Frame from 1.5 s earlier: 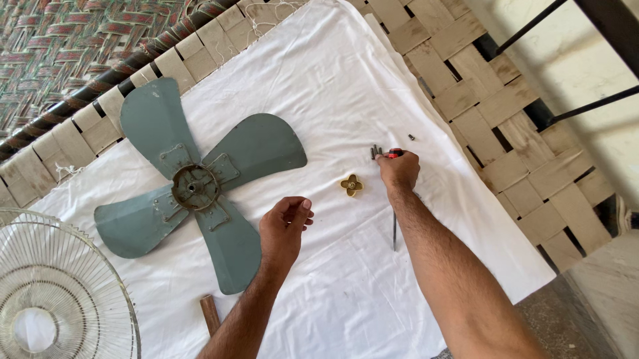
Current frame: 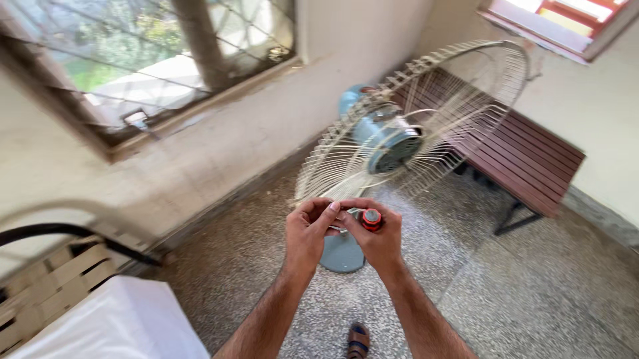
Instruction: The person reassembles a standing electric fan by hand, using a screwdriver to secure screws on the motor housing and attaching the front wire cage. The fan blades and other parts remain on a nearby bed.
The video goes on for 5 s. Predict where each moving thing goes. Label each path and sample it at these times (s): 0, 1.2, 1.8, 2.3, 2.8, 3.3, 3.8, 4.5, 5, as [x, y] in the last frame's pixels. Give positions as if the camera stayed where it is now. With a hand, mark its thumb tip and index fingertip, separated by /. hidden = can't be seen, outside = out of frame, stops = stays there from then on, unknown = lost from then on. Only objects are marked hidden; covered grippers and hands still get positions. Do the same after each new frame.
red-handled screwdriver: [371, 218] [435, 165] [435, 164] [436, 163] [436, 162] [431, 161] stops
left hand: [333, 204]/[335, 204] [403, 147]/[401, 145] stops
right hand: [343, 211]/[344, 204] [417, 153]/[421, 153] stops

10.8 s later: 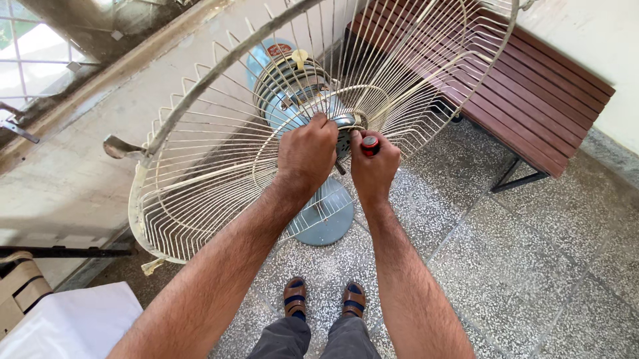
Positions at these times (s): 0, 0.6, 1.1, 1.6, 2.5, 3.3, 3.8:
red-handled screwdriver: [370, 147] [387, 154] [279, 200] outside outside outside outside
cream wire rear fan cage: [319, 127] [326, 123] [325, 110] [325, 110] hidden hidden hidden
left hand: [326, 142]/[326, 135] [321, 149]/[324, 125] [198, 274]/[175, 263] outside outside outside outside
right hand: [355, 133]/[357, 136] [364, 146]/[366, 141] [245, 202]/[246, 193] outside outside outside outside

